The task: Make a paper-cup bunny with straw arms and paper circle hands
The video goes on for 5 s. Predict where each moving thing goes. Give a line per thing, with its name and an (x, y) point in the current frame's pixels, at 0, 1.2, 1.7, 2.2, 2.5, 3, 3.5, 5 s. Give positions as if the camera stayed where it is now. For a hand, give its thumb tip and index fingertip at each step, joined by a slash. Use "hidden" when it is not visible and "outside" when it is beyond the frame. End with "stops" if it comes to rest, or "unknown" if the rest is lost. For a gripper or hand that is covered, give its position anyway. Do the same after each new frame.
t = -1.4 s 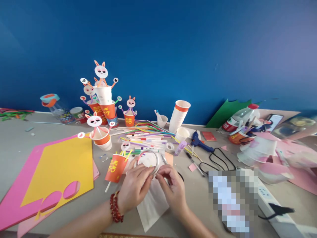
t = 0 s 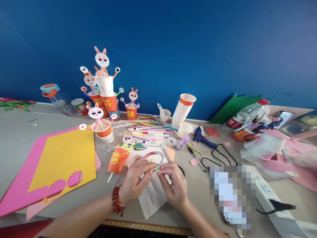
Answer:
roll of double-sided tape: (152, 161) (144, 155) (145, 154) (145, 154) (145, 158) (141, 154) stops
paper circle with blue heart: hidden (161, 168) (161, 167) (161, 168) (156, 170) (148, 160) stops
left hand: (152, 170)/(161, 168) (144, 161)/(144, 154) (146, 163)/(151, 160) (147, 164)/(152, 162) (151, 169)/(152, 170) (145, 161)/(145, 165) (146, 162)/(147, 166) (148, 161)/(148, 167)
right hand: (161, 174)/(160, 175) (169, 172)/(158, 160) (170, 172)/(159, 159) (166, 171)/(159, 157) (159, 171)/(157, 152) (155, 162)/(157, 162) (153, 162)/(155, 163) (152, 164)/(153, 160)

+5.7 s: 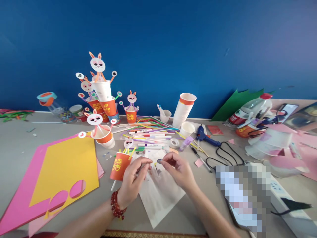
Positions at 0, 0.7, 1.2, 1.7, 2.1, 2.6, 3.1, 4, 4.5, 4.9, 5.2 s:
roll of double-sided tape: (147, 160) (148, 162) (148, 161) (147, 161) (148, 163) (142, 158) (101, 157) (96, 168) stops
paper circle with purple heart: hidden hidden hidden hidden hidden (149, 169) (150, 168) hidden hidden (154, 168) (155, 165)
left hand: (147, 166)/(152, 164) (151, 175)/(149, 154) (152, 175)/(151, 154) (150, 174)/(151, 155) (148, 173)/(152, 154) (139, 164)/(139, 145) (105, 169)/(109, 153) (154, 175)/(159, 166) (156, 172)/(161, 165) (157, 172)/(160, 164) (155, 169)/(157, 161)
right hand: (162, 163)/(163, 166) (159, 169)/(156, 166) (159, 168)/(159, 170) (157, 170)/(157, 170) (157, 172)/(158, 173) (170, 166)/(169, 168) (155, 171)/(146, 159) (157, 168)/(159, 150) (161, 166)/(161, 150) (160, 168)/(160, 151) (164, 163)/(165, 150)

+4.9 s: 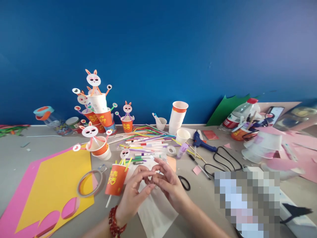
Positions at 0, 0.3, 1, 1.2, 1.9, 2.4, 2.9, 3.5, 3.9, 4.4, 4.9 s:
left hand: (152, 183)/(156, 175) (151, 180)/(152, 171) (152, 182)/(155, 174) (152, 183)/(155, 174) (148, 178)/(152, 174) (148, 178)/(149, 167) (150, 179)/(149, 185) (148, 178)/(148, 183) (148, 180)/(149, 183) (148, 182)/(149, 186) (148, 184)/(150, 187)
right hand: (155, 179)/(156, 160) (159, 174)/(160, 159) (156, 177)/(158, 180) (156, 177)/(158, 181) (157, 180)/(151, 179) (155, 180)/(154, 174) (156, 176)/(158, 183) (156, 176)/(156, 178) (155, 180)/(150, 179) (154, 181)/(151, 182) (154, 182)/(151, 185)

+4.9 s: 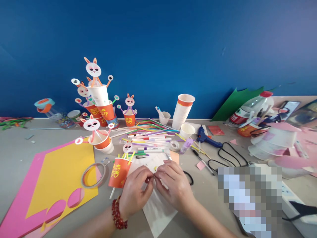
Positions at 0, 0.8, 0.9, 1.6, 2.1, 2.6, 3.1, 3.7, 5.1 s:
paper circle with blue heart: hidden hidden hidden hidden (165, 169) (161, 167) (159, 170) hidden hidden
left hand: (151, 178)/(153, 182) (151, 178)/(152, 183) (151, 177)/(152, 181) (146, 166)/(147, 170) (151, 171)/(151, 174) (151, 170)/(149, 172) (150, 169)/(148, 172) (153, 180)/(154, 182) (119, 162)/(117, 153)
right hand: (157, 177)/(155, 179) (160, 176)/(156, 180) (161, 175)/(158, 178) (160, 173)/(161, 177) (169, 170)/(165, 169) (164, 166)/(165, 165) (161, 169)/(161, 169) (158, 174)/(157, 176) (160, 168)/(163, 171)

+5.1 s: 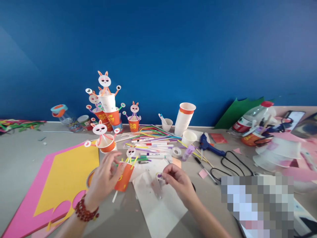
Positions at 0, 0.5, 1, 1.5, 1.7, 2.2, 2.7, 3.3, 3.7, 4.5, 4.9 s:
orange cup bunny with yellow straw arms: (124, 177) (126, 178) (145, 183) (150, 188) (150, 188) (152, 194) (152, 194) (151, 195) (150, 195) (150, 200) (149, 202)
paper circle with purple heart: (159, 176) (158, 176) (156, 193) (161, 185) (160, 184) (159, 164) (142, 167) (141, 165) (140, 165) (142, 167) (141, 170)
left hand: (123, 166)/(121, 157) (126, 173)/(121, 158) (148, 188)/(141, 168) (144, 176)/(148, 164) (145, 170)/(151, 165) (144, 171)/(152, 168) (143, 170)/(146, 162) (143, 170)/(147, 165) (142, 170)/(146, 164) (143, 172)/(150, 168) (143, 174)/(151, 177)
right hand: (162, 173)/(164, 176) (161, 173)/(163, 176) (161, 194)/(162, 197) (166, 183)/(167, 186) (166, 181)/(167, 185) (163, 171)/(163, 174) (148, 162)/(148, 166) (146, 160)/(146, 164) (145, 160)/(145, 164) (143, 166)/(144, 169) (144, 167)/(146, 172)

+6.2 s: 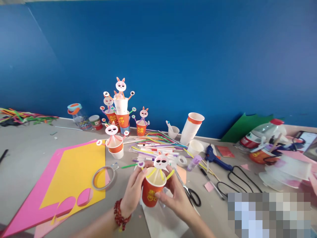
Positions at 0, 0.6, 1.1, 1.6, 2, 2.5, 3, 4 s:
orange cup bunny with yellow straw arms: (153, 188) (155, 188) (158, 183) (147, 184) (146, 189) (147, 183) (142, 177) (142, 177)
paper circle with purple heart: (141, 164) (141, 164) (146, 159) (142, 158) (142, 162) stops
left hand: (145, 169)/(149, 165) (142, 164)/(147, 163) (154, 177)/(154, 161) (148, 171)/(148, 164) (145, 176)/(140, 162) (155, 183)/(157, 177) (162, 184)/(162, 191) (160, 184)/(161, 189)
right hand: (158, 193)/(164, 163) (156, 191)/(165, 163) (159, 187)/(168, 161) (175, 179)/(171, 177) (173, 187)/(169, 184) (170, 180)/(172, 180) (169, 182)/(170, 183) (168, 183)/(168, 183)

